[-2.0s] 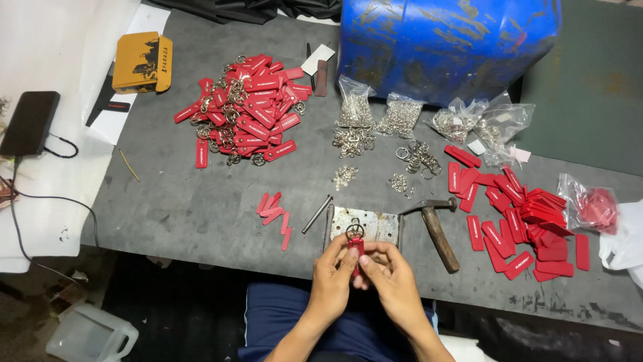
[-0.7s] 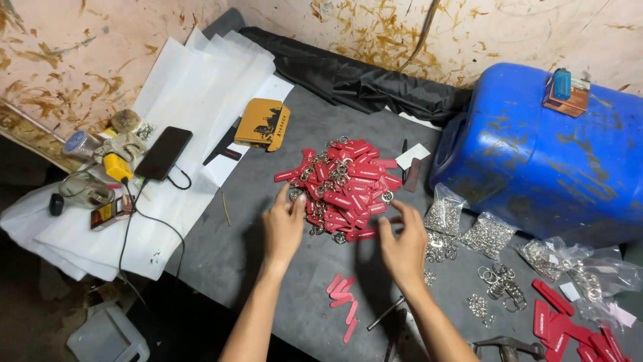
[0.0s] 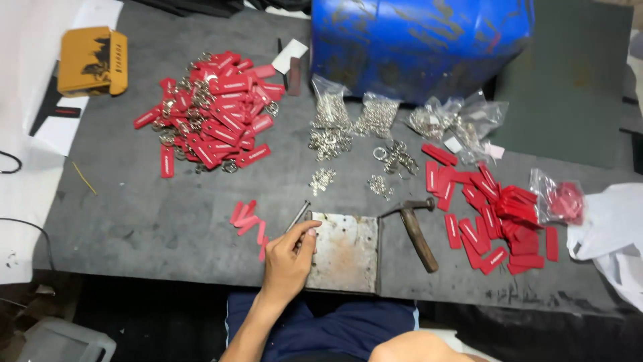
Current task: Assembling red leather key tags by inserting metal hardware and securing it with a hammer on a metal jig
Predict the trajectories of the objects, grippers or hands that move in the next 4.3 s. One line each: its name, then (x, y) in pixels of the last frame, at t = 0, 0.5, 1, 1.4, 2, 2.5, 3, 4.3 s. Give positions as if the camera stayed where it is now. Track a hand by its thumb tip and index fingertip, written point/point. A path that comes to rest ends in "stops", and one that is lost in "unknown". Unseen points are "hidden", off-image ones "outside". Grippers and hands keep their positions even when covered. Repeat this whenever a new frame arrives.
red leather tag with white lettering: (452, 231) (452, 231) (462, 228) (353, 267) (321, 275) (228, 280) (238, 278) (329, 282)
narrow red leather strip: (263, 249) (263, 249) (263, 249) (263, 249) (263, 249) (267, 249) (280, 251) (349, 277)
left hand: (311, 233)/(319, 225) (380, 262)/(388, 257) (375, 270)/(383, 263) (336, 264)/(345, 250) (319, 276)/(322, 275) (243, 273)/(237, 283) (250, 266)/(255, 268) (344, 278)/(345, 286)

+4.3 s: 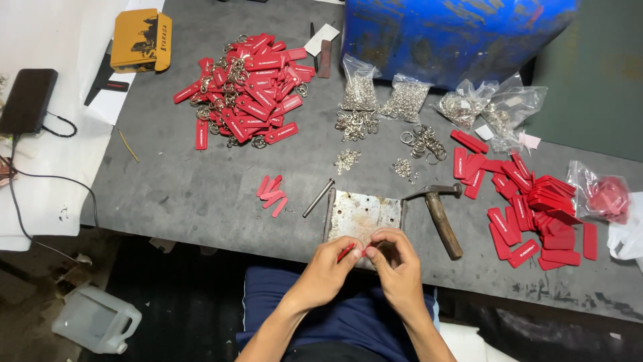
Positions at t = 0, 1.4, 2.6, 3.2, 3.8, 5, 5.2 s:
right hand: (368, 249)/(371, 242) (384, 253)/(381, 254) (363, 261)/(364, 251) (379, 258)/(372, 254) (383, 256)/(379, 266) (369, 247)/(368, 248) (370, 246)/(369, 248)

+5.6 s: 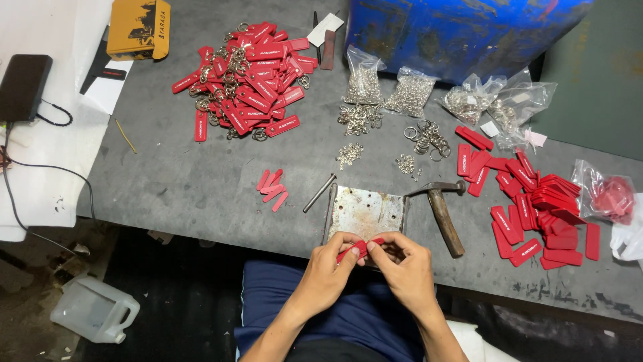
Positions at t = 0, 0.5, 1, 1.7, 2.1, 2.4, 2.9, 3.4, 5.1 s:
red leather tag with white lettering: (352, 251) (352, 251) (353, 251) (345, 240) (349, 231) (351, 227) (354, 235) (350, 246) (341, 240)
narrow red leather strip: (375, 242) (375, 241) (375, 242) (362, 227) (367, 218) (367, 213) (372, 221) (371, 231) (359, 226)
small silver rivet post: hidden hidden hidden hidden hidden (415, 171) (370, 233) (359, 242) hidden
left hand: (357, 250)/(362, 246) (357, 249)/(362, 247) (357, 250)/(361, 250) (347, 236)/(352, 236) (353, 226)/(357, 227) (352, 223)/(357, 223) (357, 231)/(360, 231) (356, 241)/(359, 240) (347, 238)/(351, 235)
right hand: (369, 245)/(369, 246) (369, 244)/(369, 247) (371, 243)/(369, 247) (406, 223)/(401, 224) (415, 181)/(420, 177) (417, 176)/(419, 181) (373, 234)/(371, 232) (363, 244)/(360, 242) (403, 250)/(410, 226)

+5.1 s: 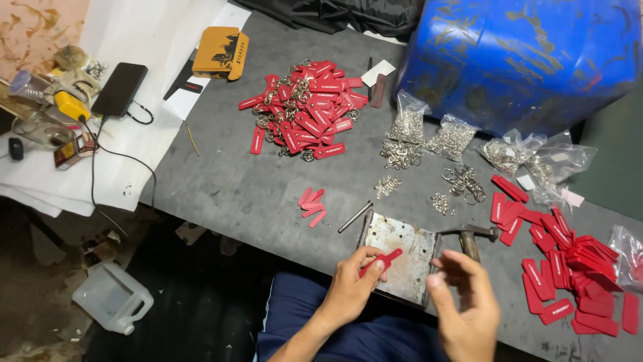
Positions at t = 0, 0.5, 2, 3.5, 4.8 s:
red leather tag with white lettering: (375, 265) (377, 274) (394, 267) (382, 263) (382, 243)
narrow red leather strip: (394, 254) (398, 271) (415, 262) (401, 254) (403, 238)
left hand: (381, 264)/(384, 262) (380, 271)/(382, 270) (392, 259)/(402, 262) (388, 258)/(392, 268) (387, 241)/(389, 251)
right hand: (437, 282)/(446, 261) (393, 275)/(392, 278) (418, 267)/(413, 260) (400, 263)/(396, 265) (419, 258)/(416, 256)

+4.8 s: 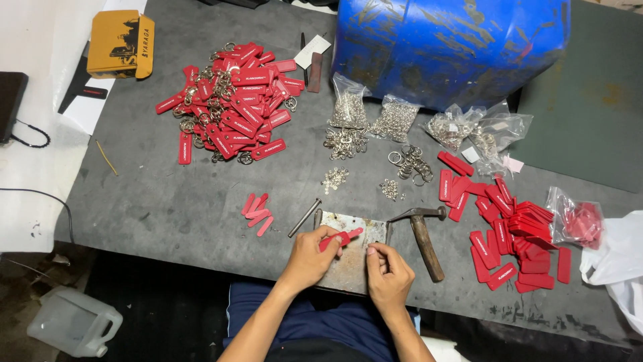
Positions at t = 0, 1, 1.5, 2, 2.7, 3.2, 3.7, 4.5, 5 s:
red leather tag with white lettering: (334, 241) (342, 252) (343, 249) (326, 234) (322, 240) (305, 241) (319, 254) (331, 271) (328, 280)
narrow red leather strip: (355, 233) (364, 246) (362, 243) (342, 220) (333, 226) (321, 227) (334, 240) (349, 261) (342, 274)
metal key ring with connector: hidden hidden hidden (400, 156) hidden hidden (358, 238) (358, 262) (352, 272)
left hand: (338, 239)/(342, 248) (345, 249)/(349, 253) (345, 249)/(348, 247) (330, 230)/(334, 238) (321, 238)/(325, 246) (308, 238)/(313, 245) (320, 251)/(323, 258) (333, 268)/(336, 278) (336, 275)/(339, 287)
right hand: (372, 250)/(370, 248) (375, 251)/(373, 246) (406, 187)/(403, 180) (403, 158)/(403, 157) (358, 188)/(353, 186) (373, 147)/(369, 154) (364, 240)/(361, 240) (358, 263)/(353, 258) (343, 278)/(348, 276)

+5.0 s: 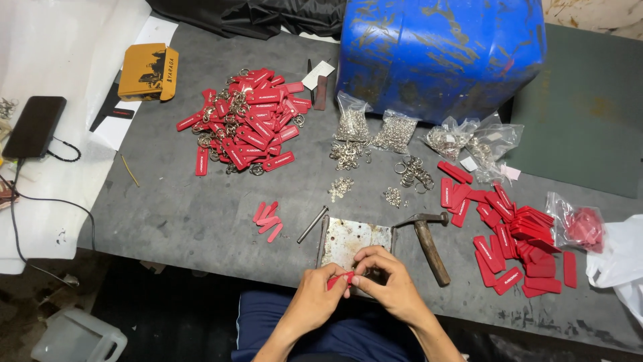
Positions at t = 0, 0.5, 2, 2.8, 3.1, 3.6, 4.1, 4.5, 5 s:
red leather tag with white lettering: (339, 282) (341, 286) (350, 267) (350, 266) (349, 267) (354, 267) (353, 266) stops
narrow red leather strip: (352, 276) (355, 284) (359, 267) (359, 266) (359, 267) (363, 266) (363, 264) (357, 266) (357, 266)
metal key ring with connector: (362, 274) (367, 282) (369, 264) (372, 264) (371, 265) (374, 265) (374, 262) hidden hidden
small silver rivet cap: hidden hidden hidden hidden hidden hidden (353, 185) (358, 263) (357, 264)
left hand: (346, 276)/(350, 288) (348, 283)/(351, 296) (349, 263)/(346, 263) stops
right hand: (353, 279)/(358, 277) (358, 286)/(358, 279) (367, 266)/(365, 260) (364, 264)/(366, 263) (365, 263)/(367, 263) (356, 201)/(356, 194) (357, 189)/(357, 189) (360, 258)/(361, 257) (362, 262)/(363, 261)

